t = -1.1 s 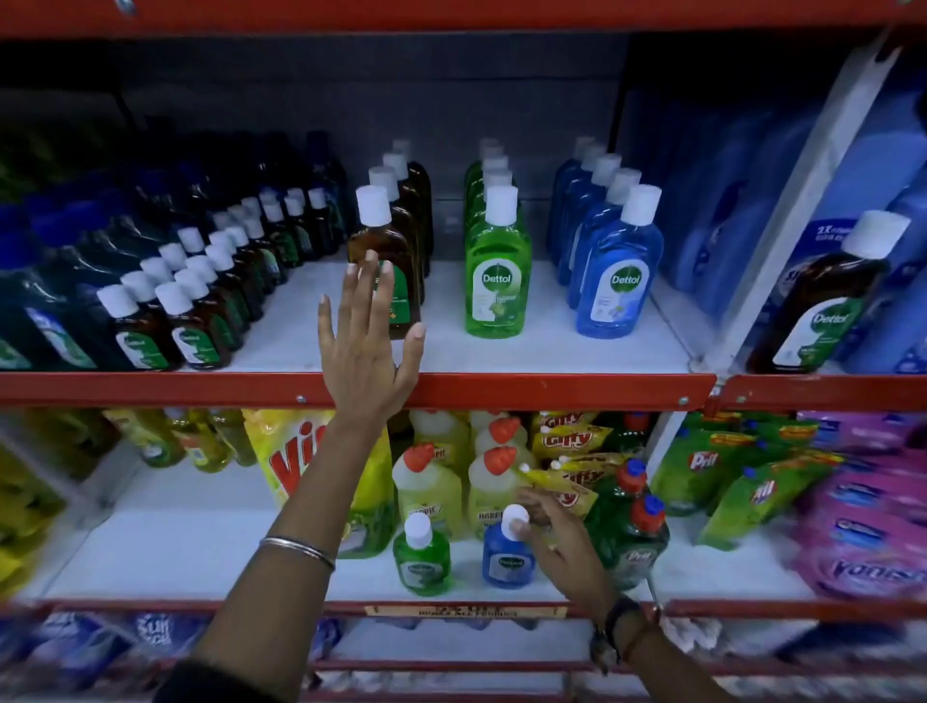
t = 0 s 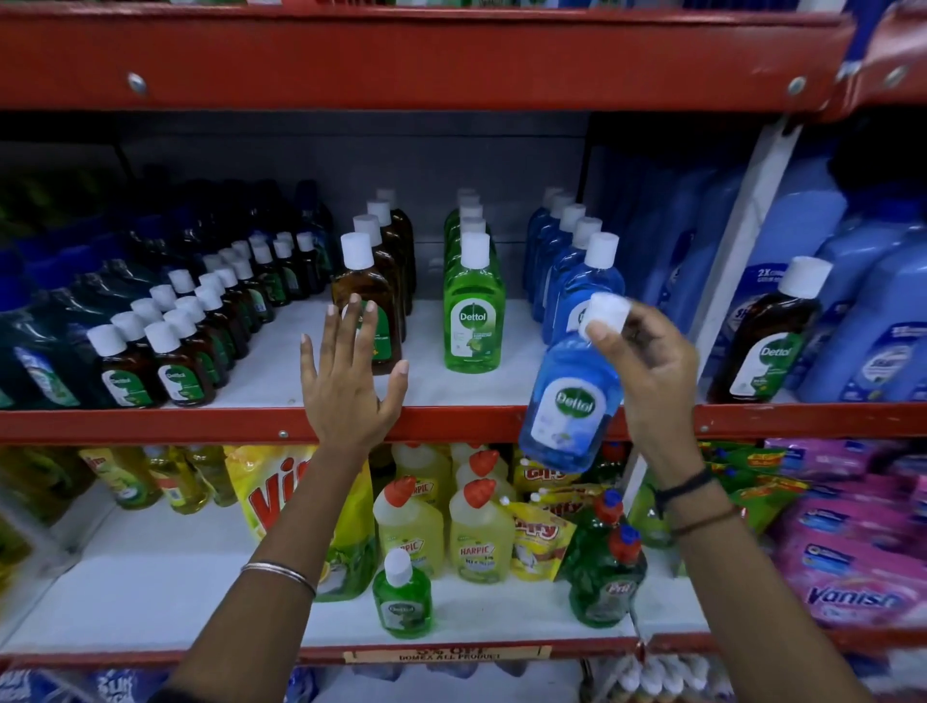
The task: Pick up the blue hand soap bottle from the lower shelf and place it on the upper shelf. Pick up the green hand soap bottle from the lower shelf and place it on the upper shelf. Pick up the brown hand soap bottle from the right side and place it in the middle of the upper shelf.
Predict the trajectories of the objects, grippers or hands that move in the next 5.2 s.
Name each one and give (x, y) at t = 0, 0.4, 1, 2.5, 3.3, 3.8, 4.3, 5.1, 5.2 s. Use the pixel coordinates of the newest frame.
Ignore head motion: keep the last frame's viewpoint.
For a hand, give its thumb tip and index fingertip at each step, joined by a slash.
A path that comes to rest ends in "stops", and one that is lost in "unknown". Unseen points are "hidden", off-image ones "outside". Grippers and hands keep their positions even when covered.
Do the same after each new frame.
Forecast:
blue Dettol bottle: (574, 396) (604, 330) (598, 342) stops
green Dettol bottle: (403, 599) (403, 599) (403, 599) (468, 450) (472, 340) stops
brown Dettol bottle: (766, 342) (766, 342) (766, 342) (766, 342) (766, 342) (766, 342) (769, 345) (637, 341) (561, 336)
left hand: (399, 354)/(364, 299) (398, 356)/(365, 298) (395, 356)/(364, 301) (382, 368)/(362, 318) (381, 372)/(362, 320) (381, 376)/(365, 324) (381, 378)/(365, 328) (324, 380)/(307, 334) (310, 380)/(293, 332)
right hand: (593, 321)/(599, 303) (624, 256)/(626, 249) (612, 296)/(635, 273) (475, 388)/(479, 355) (461, 277)/(481, 253) (666, 252)/(686, 225) (798, 284)/(815, 259) (643, 235)/(691, 211) (551, 236)/(594, 210)

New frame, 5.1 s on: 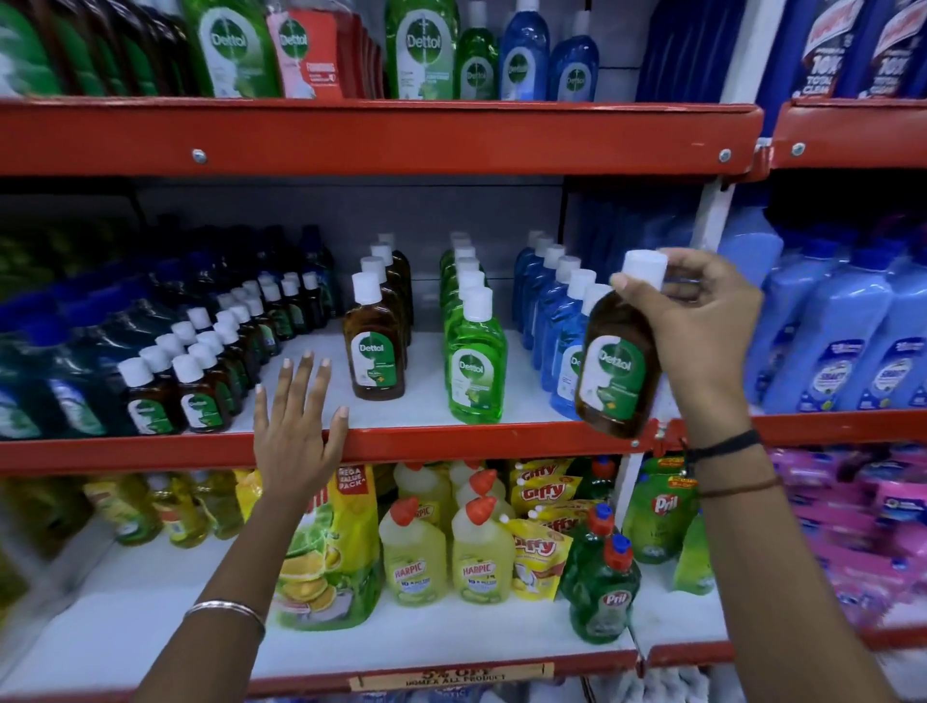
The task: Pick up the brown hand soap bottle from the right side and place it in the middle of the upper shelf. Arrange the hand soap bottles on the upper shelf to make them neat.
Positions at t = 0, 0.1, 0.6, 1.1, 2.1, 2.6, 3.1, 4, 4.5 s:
brown Dettol bottle: (618, 358) (554, 355) (369, 358) (371, 366) stops
left hand: (339, 404)/(322, 362) (326, 404)/(310, 360) (312, 403)/(298, 359) (316, 398)/(302, 359) (319, 357)/(334, 332) (447, 342)/(450, 319) (440, 351)/(448, 331) (569, 336)/(557, 321) (571, 338)/(568, 327)
right hand: (618, 271)/(655, 251) (543, 272)/(577, 251) (346, 301)/(373, 280) (360, 312)/(376, 300) (407, 351)/(397, 347) (509, 371)/(515, 343) (535, 352)/(509, 340) (635, 365)/(628, 340) (645, 350)/(619, 335)

